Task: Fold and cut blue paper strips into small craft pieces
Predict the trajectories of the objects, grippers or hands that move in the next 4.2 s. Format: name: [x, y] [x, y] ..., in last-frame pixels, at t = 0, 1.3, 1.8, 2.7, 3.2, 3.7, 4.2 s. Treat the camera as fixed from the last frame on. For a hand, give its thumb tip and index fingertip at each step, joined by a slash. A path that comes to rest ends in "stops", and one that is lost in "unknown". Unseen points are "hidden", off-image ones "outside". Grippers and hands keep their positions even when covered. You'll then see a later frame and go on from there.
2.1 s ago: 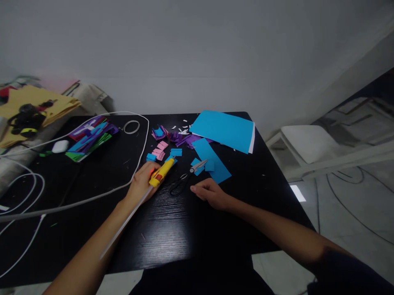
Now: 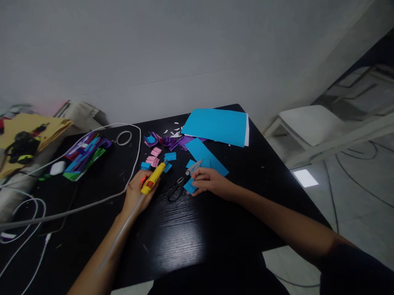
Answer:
yellow hot glue gun: [153, 179] [148, 176] [142, 175] stops
small folded blue paper piece: [190, 187] [186, 160] [186, 159] [186, 158] [186, 158] [186, 158] hidden
small folded blue paper piece: [167, 167] [167, 167] [161, 169] [159, 178] [160, 176] [163, 174] [169, 163]
left hand: [158, 178]/[155, 179] [155, 176]/[152, 177] stops
right hand: [190, 184]/[192, 181] [184, 161]/[178, 151] [164, 169]/[165, 167] [161, 180]/[160, 169] [163, 174]/[161, 168] [160, 173]/[157, 169] [166, 163]/[172, 159]

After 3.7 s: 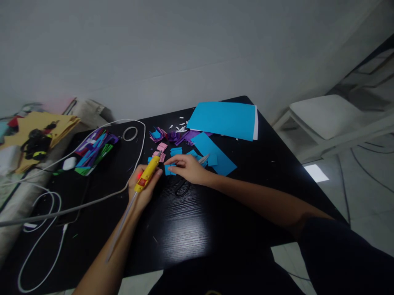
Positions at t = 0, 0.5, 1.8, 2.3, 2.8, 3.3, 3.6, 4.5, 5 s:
yellow hot glue gun: [147, 174] [149, 173] [151, 174] [155, 177] [154, 177] [155, 178] [152, 175] [149, 171] [153, 171]
small folded blue paper piece: [170, 170] [175, 159] [174, 160] [173, 156] [173, 156] [173, 156] [174, 155] [187, 165] [206, 195]
left hand: [161, 170]/[156, 171] [160, 172]/[156, 173] [162, 174]/[151, 182] [166, 176]/[155, 182] [165, 176]/[154, 184] [166, 176]/[153, 183] [163, 174]/[153, 180] [163, 174]/[151, 172] [164, 175]/[152, 172]
right hand: [167, 169]/[164, 165] [172, 158]/[178, 154] [172, 163]/[174, 157] [172, 160]/[175, 155] [172, 157]/[175, 154] [172, 157]/[175, 154] [173, 156]/[175, 154] [185, 168]/[186, 163] [212, 198]/[205, 200]

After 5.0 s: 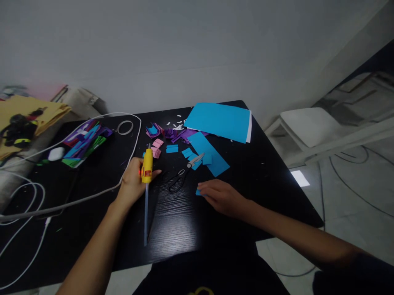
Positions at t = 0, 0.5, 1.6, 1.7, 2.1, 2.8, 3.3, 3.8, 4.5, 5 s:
yellow hot glue gun: [147, 166] [148, 166] [149, 165] [149, 164] [150, 164] [151, 165] [152, 168] [154, 171] [157, 174] [158, 174]
small folded blue paper piece: [199, 192] [198, 192] [197, 193] [197, 193] [196, 193] [185, 173] [186, 170] [186, 169] [182, 174] [182, 174]
left hand: [158, 171]/[147, 167] [158, 170]/[147, 167] [154, 169]/[148, 165] [155, 169]/[148, 165] [155, 167]/[152, 164] [156, 169]/[153, 170] [158, 171]/[155, 173] [160, 175]/[157, 176] [163, 178]/[154, 182] [163, 178]/[154, 183]
right hand: [204, 194]/[197, 197] [205, 209]/[195, 197] [201, 219]/[195, 196] [200, 217]/[194, 196] [202, 193]/[193, 192] [185, 167]/[186, 169] [185, 175]/[190, 167] [187, 171]/[184, 161] [185, 175]/[185, 171] [185, 175]/[185, 170]

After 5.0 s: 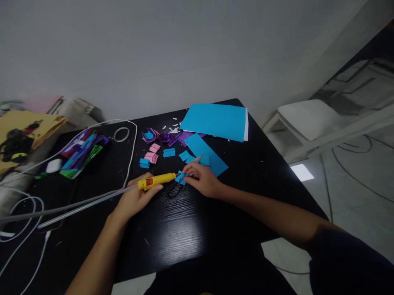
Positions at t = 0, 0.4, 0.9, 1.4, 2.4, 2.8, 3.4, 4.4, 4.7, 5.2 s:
yellow hot glue gun: [156, 180] [156, 180] [156, 180] [153, 177] [151, 174] [151, 173] [151, 175] [151, 172] [151, 172] [139, 166]
small folded blue paper piece: [180, 178] [183, 173] [184, 171] [187, 167] [184, 177] [185, 181] [196, 190] [197, 195] stops
left hand: [161, 184]/[152, 189] [161, 184]/[153, 190] [161, 184]/[155, 188] [158, 180]/[154, 182] [157, 177]/[154, 179] [157, 176]/[154, 179] [158, 177]/[154, 179] [157, 174]/[154, 176] [158, 175]/[155, 174] [147, 170]/[142, 166]
right hand: [183, 179]/[183, 174] [184, 175]/[186, 170] [185, 173]/[187, 168] [190, 169]/[188, 164] [183, 177]/[186, 170] [184, 184]/[181, 176] [203, 192]/[198, 193] [204, 227]/[194, 201] stops

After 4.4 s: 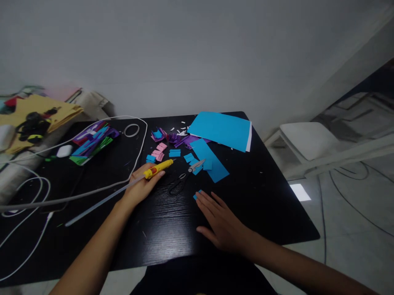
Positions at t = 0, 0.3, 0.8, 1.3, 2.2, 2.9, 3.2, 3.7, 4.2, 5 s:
yellow hot glue gun: [158, 168] [158, 168] [148, 161] [137, 158] [127, 158] [125, 163] stops
small folded blue paper piece: [196, 196] [197, 195] [198, 196] [198, 198] [198, 196] [192, 187] [194, 179] stops
left hand: [163, 171]/[159, 173] [163, 172]/[160, 171] [153, 166]/[149, 162] [139, 167]/[136, 163] [127, 167]/[121, 167] [186, 184]/[188, 188] [190, 176]/[191, 178] [192, 182]/[192, 179] [192, 183]/[191, 173] [192, 183]/[191, 185]
right hand: [200, 228]/[194, 202] [200, 229]/[193, 201] [200, 228]/[192, 201] [198, 228]/[192, 200] [198, 227]/[191, 199] [198, 190]/[196, 191] [193, 178]/[195, 179] [194, 180]/[195, 178] stops

